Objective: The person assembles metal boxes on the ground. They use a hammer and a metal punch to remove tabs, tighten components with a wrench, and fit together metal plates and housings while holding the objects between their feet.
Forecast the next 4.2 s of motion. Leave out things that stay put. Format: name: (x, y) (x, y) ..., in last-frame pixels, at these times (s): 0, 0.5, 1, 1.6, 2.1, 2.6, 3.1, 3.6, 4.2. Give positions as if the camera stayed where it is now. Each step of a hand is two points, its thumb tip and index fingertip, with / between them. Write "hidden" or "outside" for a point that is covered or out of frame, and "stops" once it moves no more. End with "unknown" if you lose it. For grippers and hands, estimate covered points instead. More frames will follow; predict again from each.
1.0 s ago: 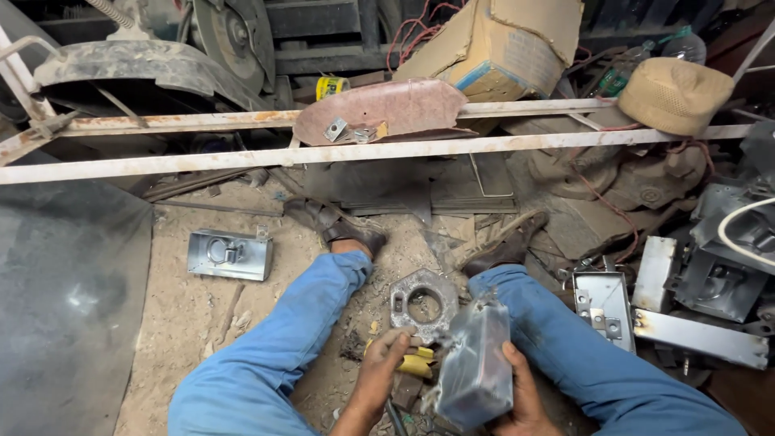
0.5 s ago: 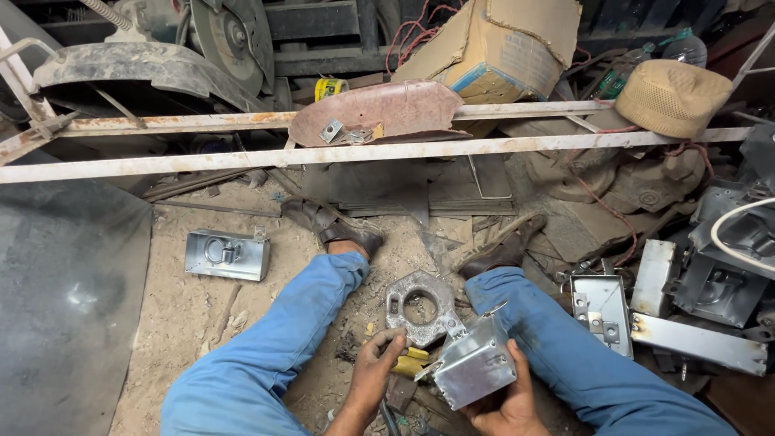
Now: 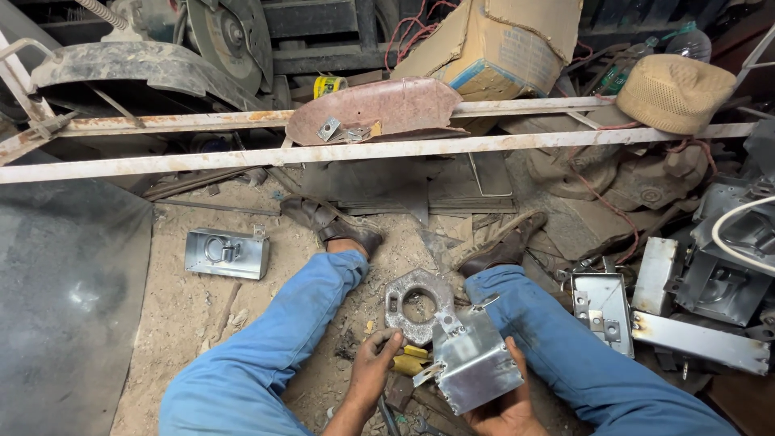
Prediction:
shiny metal latch box with ring handle: (475, 362) (481, 358) (467, 357) (461, 352) (460, 353) (445, 354) (444, 354) (447, 351) (465, 363)
left hand: (398, 334)/(401, 333) (398, 334)/(403, 336) (394, 333)/(401, 336) (389, 329)/(401, 334) (388, 330)/(401, 338) (384, 326)/(399, 333) stops
right hand: (513, 341)/(468, 346) (505, 349)/(463, 351) (495, 362)/(463, 342) (452, 392)/(510, 309) (450, 387)/(510, 311) (444, 398)/(498, 326) (441, 399)/(494, 325) (440, 394)/(497, 319) (475, 358)/(498, 326)

